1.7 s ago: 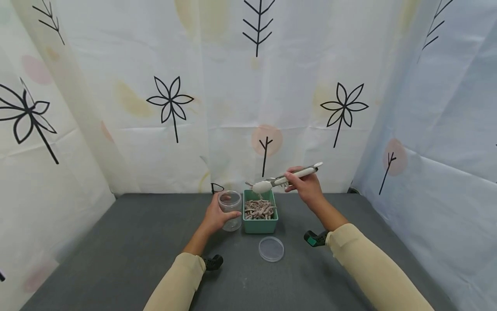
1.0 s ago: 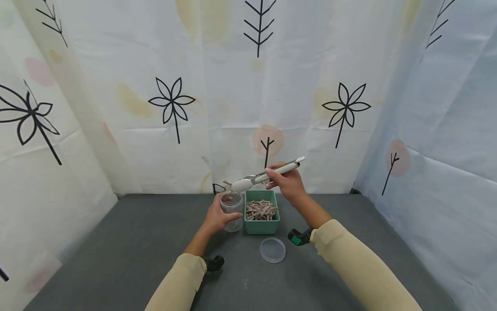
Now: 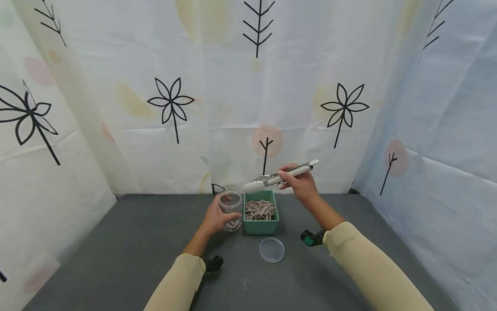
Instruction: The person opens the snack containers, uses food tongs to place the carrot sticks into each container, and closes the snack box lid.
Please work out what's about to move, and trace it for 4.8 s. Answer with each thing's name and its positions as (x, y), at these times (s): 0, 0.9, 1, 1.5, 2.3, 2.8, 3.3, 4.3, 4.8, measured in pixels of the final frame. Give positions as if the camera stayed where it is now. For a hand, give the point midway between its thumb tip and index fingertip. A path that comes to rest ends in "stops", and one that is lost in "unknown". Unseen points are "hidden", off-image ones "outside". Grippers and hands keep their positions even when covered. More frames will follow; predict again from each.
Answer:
white and steel food tongs: (280, 177) (287, 195) (287, 195) (285, 198) (287, 194) (286, 193) (282, 195) (286, 178) (277, 168)
bunch of pale snack sticks: hidden hidden hidden hidden hidden hidden (256, 210) (256, 189) (245, 180)
right hand: (278, 172) (285, 192) (284, 193) (283, 196) (285, 190) (282, 190) (278, 193) (283, 174) (274, 164)

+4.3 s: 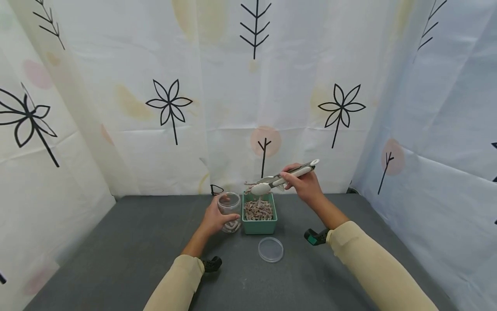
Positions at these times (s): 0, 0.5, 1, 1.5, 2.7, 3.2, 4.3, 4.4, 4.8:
white and steel food tongs: (283, 178) (275, 168) (258, 174) (257, 181) (252, 184) (253, 182) (279, 180) (279, 182) (276, 195)
bunch of pale snack sticks: (254, 189) (243, 180) (227, 185) (227, 192) (226, 198) (226, 203) hidden hidden hidden
right hand: (281, 174) (271, 165) (256, 169) (253, 177) (249, 180) (249, 178) (277, 176) (277, 179) (276, 188)

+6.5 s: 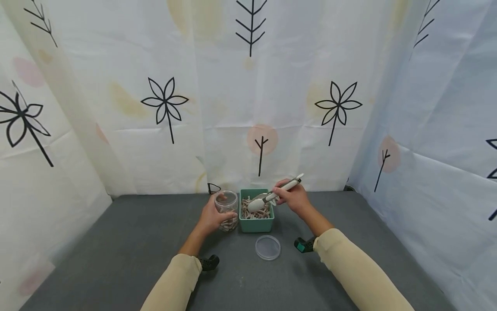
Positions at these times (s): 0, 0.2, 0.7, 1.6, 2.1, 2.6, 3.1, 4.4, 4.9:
white and steel food tongs: (275, 194) (275, 192) (278, 185) (263, 172) (255, 178) (262, 175) (275, 179) (270, 193) (272, 196)
bunch of pale snack sticks: (251, 206) (251, 205) (252, 199) (231, 184) (226, 198) hidden hidden hidden hidden
right hand: (273, 190) (272, 189) (274, 181) (261, 167) (253, 173) (261, 170) (276, 174) (270, 189) (272, 194)

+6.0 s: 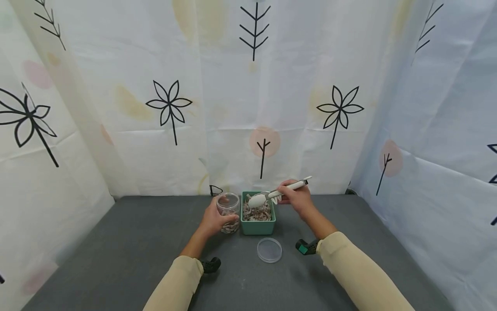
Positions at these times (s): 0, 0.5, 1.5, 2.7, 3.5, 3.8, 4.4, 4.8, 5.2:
white and steel food tongs: (279, 192) (282, 181) (259, 177) (262, 179) (279, 189) (277, 193) (274, 196) (275, 199) (277, 200)
bunch of pale snack sticks: (251, 203) (253, 192) (228, 189) hidden hidden hidden hidden hidden hidden
right hand: (277, 188) (279, 177) (258, 172) (262, 174) (279, 184) (276, 188) (271, 193) (273, 196) (274, 197)

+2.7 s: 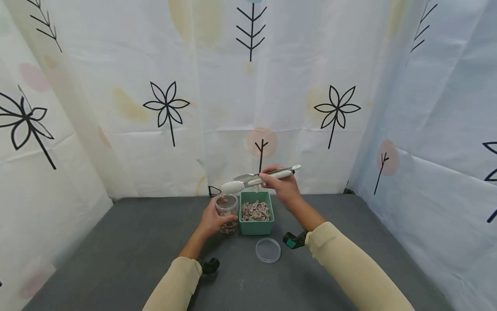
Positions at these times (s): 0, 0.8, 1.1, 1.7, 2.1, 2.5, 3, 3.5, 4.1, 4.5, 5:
white and steel food tongs: (259, 179) (277, 189) (274, 194) (272, 196) (273, 199) (275, 200) (278, 196) (280, 188) (273, 175) (258, 176) (251, 183)
bunch of pale snack sticks: hidden hidden hidden hidden hidden hidden (255, 210) (254, 201) (243, 185) (226, 187) (224, 202)
right hand: (260, 174) (277, 184) (274, 188) (269, 193) (271, 196) (272, 197) (275, 195) (276, 187) (268, 173) (255, 172) (248, 180)

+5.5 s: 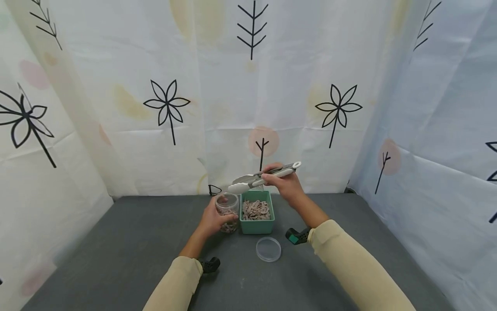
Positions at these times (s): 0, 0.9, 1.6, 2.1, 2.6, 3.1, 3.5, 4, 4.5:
white and steel food tongs: (263, 178) (273, 198) (274, 201) (274, 201) (276, 196) (281, 185) (272, 178) (258, 182) (255, 184)
bunch of pale snack sticks: hidden hidden hidden (249, 211) (249, 207) (249, 194) (240, 188) (225, 193) (224, 196)
right hand: (262, 174) (273, 193) (272, 196) (272, 198) (275, 192) (278, 181) (270, 175) (256, 178) (252, 181)

